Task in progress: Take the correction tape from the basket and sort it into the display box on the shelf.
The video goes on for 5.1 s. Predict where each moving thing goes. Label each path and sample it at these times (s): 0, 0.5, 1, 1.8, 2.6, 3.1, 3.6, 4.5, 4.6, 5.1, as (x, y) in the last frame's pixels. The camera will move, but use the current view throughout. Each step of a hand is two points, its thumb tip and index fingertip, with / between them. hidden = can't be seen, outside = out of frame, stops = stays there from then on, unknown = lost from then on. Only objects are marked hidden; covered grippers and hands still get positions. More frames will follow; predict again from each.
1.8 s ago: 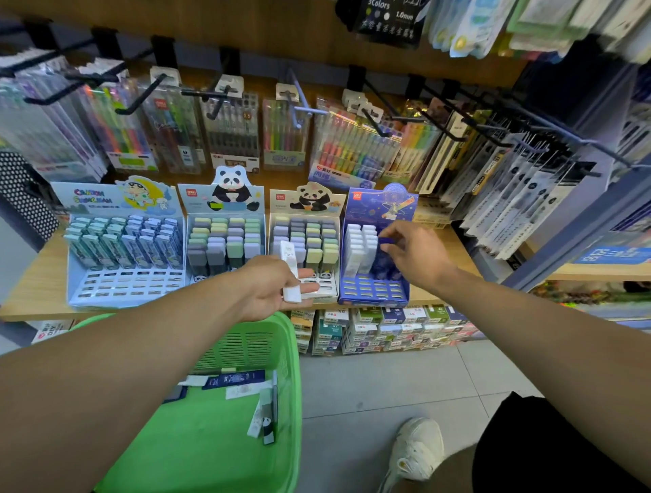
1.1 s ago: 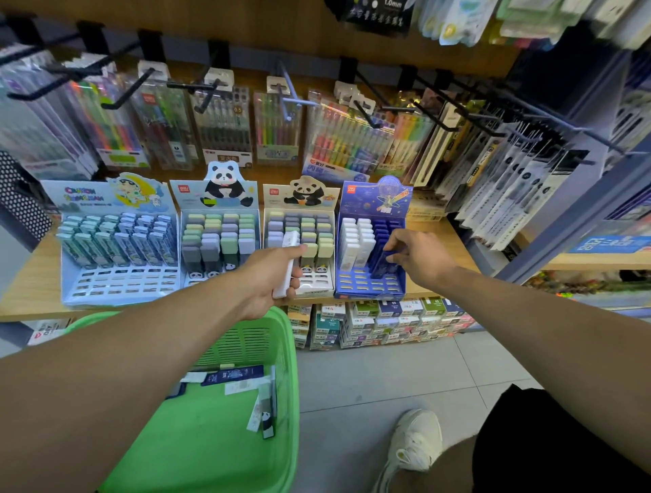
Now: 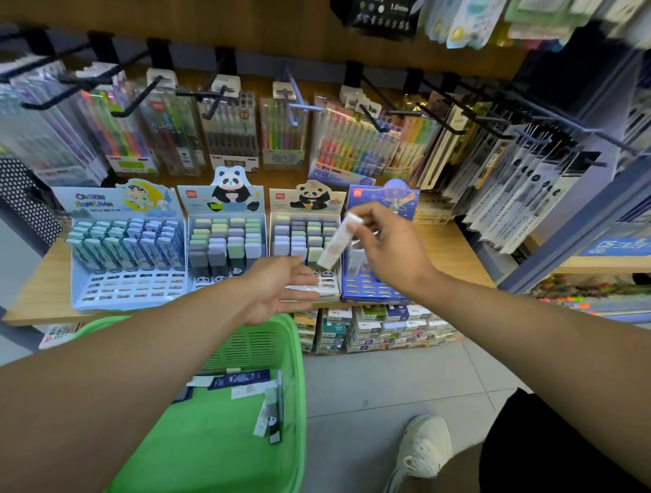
white correction tape case: (339, 241) (377, 258) (371, 262) stops
dark blue correction tape case: hidden hidden hidden hidden hidden hidden hidden (198, 408) (201, 385) (238, 283)
left hand: (303, 261)/(314, 274) (286, 322)/(282, 284) (288, 326)/(285, 287) (286, 327)/(285, 289) (175, 385)/(177, 363) (151, 461)/(147, 438) (161, 455)/(154, 449) (183, 389)/(200, 393) (184, 368)/(196, 372) (132, 269)/(139, 278)
right hand: (351, 224)/(347, 220) (384, 244)/(384, 245) (382, 248)/(378, 248) (363, 274)/(376, 230) (243, 314)/(218, 296) (174, 406)/(166, 378) (172, 424)/(167, 397) (182, 435)/(187, 421) (188, 412)/(190, 400) (178, 284)/(207, 292)

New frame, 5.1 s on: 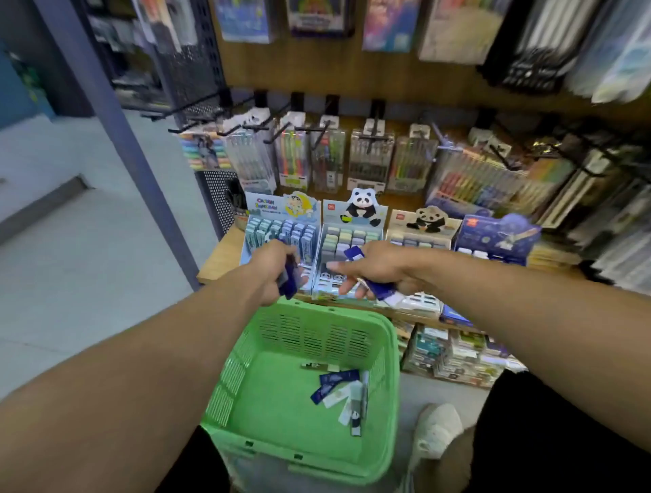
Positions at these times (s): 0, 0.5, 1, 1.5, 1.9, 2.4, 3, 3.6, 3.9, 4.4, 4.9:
dark blue correction tape case: (370, 274) (385, 246) (409, 249) (491, 306) (501, 293) (526, 306) (519, 295) (515, 298) (515, 299) hidden hidden
white correction tape case: (389, 296) (390, 274) (401, 263) (427, 285) (443, 293) (451, 296) (445, 306) (445, 309) (450, 307) (448, 298) (432, 292)
dark blue correction tape case: (291, 276) (346, 276) (387, 272) (409, 294) (426, 298) (431, 301) (431, 308) (433, 309) (436, 308) (433, 301) (409, 294)
dark blue correction tape case: (285, 281) (340, 277) (380, 273) (403, 293) (419, 297) (426, 299) (425, 306) (428, 308) (429, 307) (426, 300) (403, 293)
left hand: (293, 252)/(298, 259) (368, 246)/(368, 259) (414, 249)/(410, 264) (433, 282)/(433, 291) (447, 290)/(451, 298) (454, 294)/(456, 301) (465, 307)/(445, 300) (457, 310)/(445, 296) (461, 310)/(451, 297) (460, 302)/(451, 289) (433, 287)/(423, 279)
right hand: (330, 266)/(346, 277) (373, 231)/(370, 234) (399, 234)/(390, 238) (480, 304)/(466, 294) (500, 301)/(502, 305) (522, 309)/(524, 294) (526, 290)/(525, 283) (529, 291)/(529, 292) (532, 291)/(526, 291) (445, 282)/(453, 301) (437, 278)/(432, 283)

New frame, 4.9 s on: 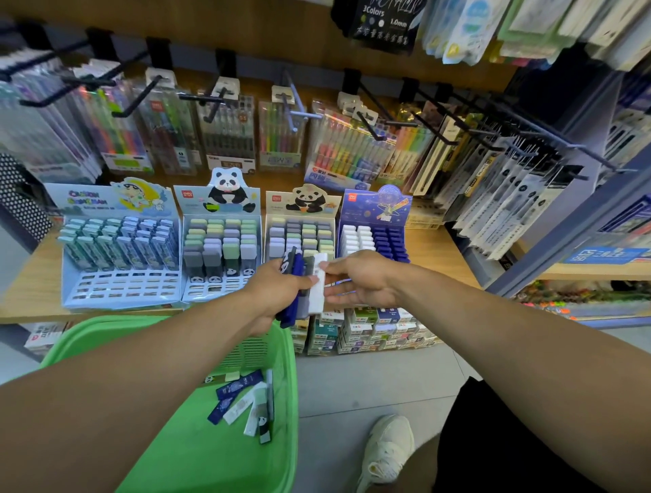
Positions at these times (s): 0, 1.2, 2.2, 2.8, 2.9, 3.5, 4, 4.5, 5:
white correction tape case: (317, 284) (348, 269) (352, 267) hidden hidden hidden hidden hidden hidden
grey panda correction tape case: (305, 288) (305, 289) (305, 289) (298, 275) (295, 275) (306, 258) (283, 264) stops
dark blue correction tape case: (293, 291) (294, 293) (293, 295) (285, 285) (282, 284) (249, 294) (223, 291) (219, 285) (218, 280)
dark blue correction tape case: (286, 291) (289, 295) (287, 301) (279, 290) (275, 289) (243, 299) (219, 295) (214, 288) (207, 280)
left hand: (317, 278)/(307, 269) (295, 262)/(309, 278) (311, 263)/(310, 273) (299, 266)/(299, 264) (296, 266)/(300, 267) (252, 259)/(259, 269) (245, 268)/(246, 272) (235, 269)/(231, 268) (233, 268)/(224, 257)
right hand: (320, 267)/(316, 273) (354, 258)/(355, 253) (362, 251)/(358, 250) (308, 294)/(297, 278) (302, 288)/(291, 280) (309, 246)/(313, 241) (286, 258)/(287, 255) (288, 246)/(283, 249) (268, 242)/(271, 245)

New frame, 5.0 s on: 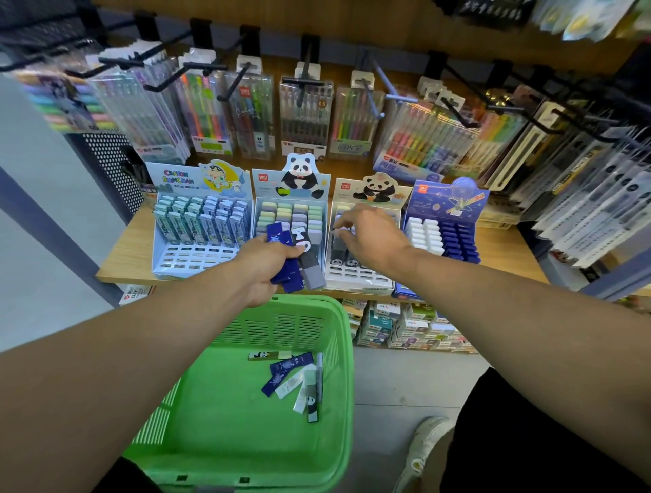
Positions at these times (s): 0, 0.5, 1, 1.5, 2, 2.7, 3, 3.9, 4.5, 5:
grey panda correction tape case: (308, 260) (289, 226) (298, 244) stops
dark blue correction tape case: (289, 261) (256, 263) (236, 271) (241, 256) (278, 244) (451, 265) (452, 260) (453, 271) stops
dark blue correction tape case: (279, 260) (248, 263) (233, 276) (240, 273) (262, 255) (378, 272) (391, 273) (402, 268) (415, 269) (434, 259)
left hand: (304, 251)/(295, 240) (253, 240)/(257, 241) (243, 256)/(241, 256) (239, 250)/(245, 249) (272, 240)/(263, 231) (377, 251)/(381, 250) (389, 259)/(388, 256) (386, 265)/(385, 258) (402, 276)/(392, 263) (406, 272)/(394, 263)
right hand: (337, 228)/(339, 232) (311, 226)/(309, 225) (297, 235)/(298, 230) (304, 233)/(300, 235) (272, 258)/(292, 259) (457, 252)/(453, 245) (469, 249)/(461, 242) (464, 266)/(465, 262) (467, 265)/(459, 264) (449, 249)/(456, 246)

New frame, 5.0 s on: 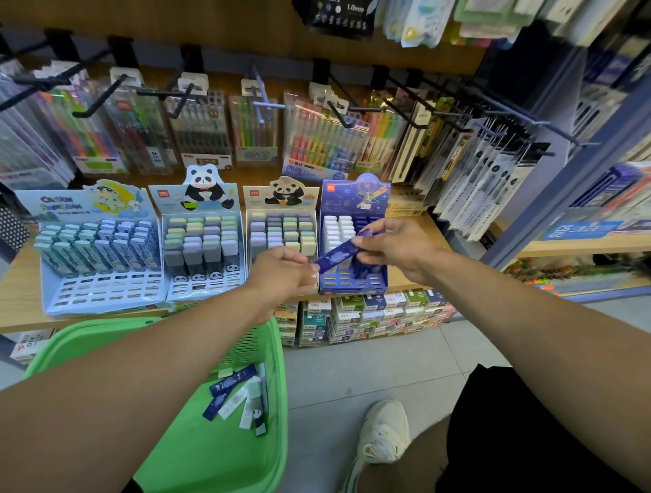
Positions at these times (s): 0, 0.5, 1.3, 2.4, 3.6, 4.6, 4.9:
dark blue correction tape case: (342, 252) (383, 258) (381, 264) (372, 269) stops
bunch of white and blue correction tape cases: (233, 394) (233, 394) (233, 394) (233, 394) (237, 415) (218, 414) (211, 420)
cream-capped panda correction tape case: (221, 374) (221, 374) (221, 374) (221, 374) (223, 428) (203, 424) (189, 429)
left hand: (317, 269)/(307, 262) (285, 325)/(274, 280) (285, 325)/(278, 284) (148, 466)/(157, 440) (196, 464)/(200, 455) (184, 468)/(182, 453) (187, 470)/(180, 452)
right hand: (354, 241)/(361, 238) (392, 255)/(390, 248) (396, 251)/(391, 256) (251, 381)/(247, 381) (258, 398)/(214, 403) (232, 413)/(215, 399) (221, 421)/(211, 408)

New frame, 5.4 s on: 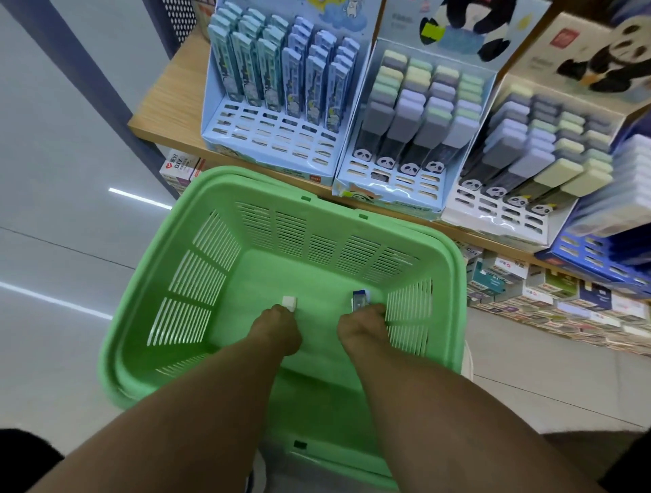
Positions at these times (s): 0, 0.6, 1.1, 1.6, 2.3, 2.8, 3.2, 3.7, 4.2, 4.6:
green-capped panda correction tape case: hidden hidden (400, 298) (615, 52) (411, 113) (483, 69) (462, 170) (489, 149) (486, 143) (488, 135)
bunch of white and blue correction tape cases: (360, 303) (321, 302) (352, 240) (462, 65) (376, 131) (350, 129) (355, 159) (364, 168) (353, 170) (355, 174)
cream-capped panda correction tape case: (289, 306) (295, 297) (278, 229) hidden hidden hidden hidden hidden hidden hidden
left hand: (287, 328)/(276, 316) (301, 314)/(303, 308) (304, 238)/(316, 252) (424, 18)/(470, 69) outside/(452, 78) (394, 90)/(401, 106) (385, 110)/(384, 136) (388, 127)/(392, 134) (387, 130)/(384, 145) (387, 138)/(383, 154)
right hand: (351, 318)/(367, 312) (306, 317)/(315, 316) (321, 260)/(350, 252) outside/(438, 8) (404, 6)/(348, 77) outside/(417, 46) (450, 169)/(430, 157) (455, 130)/(453, 153) (470, 129)/(478, 111) (484, 113)/(480, 101)

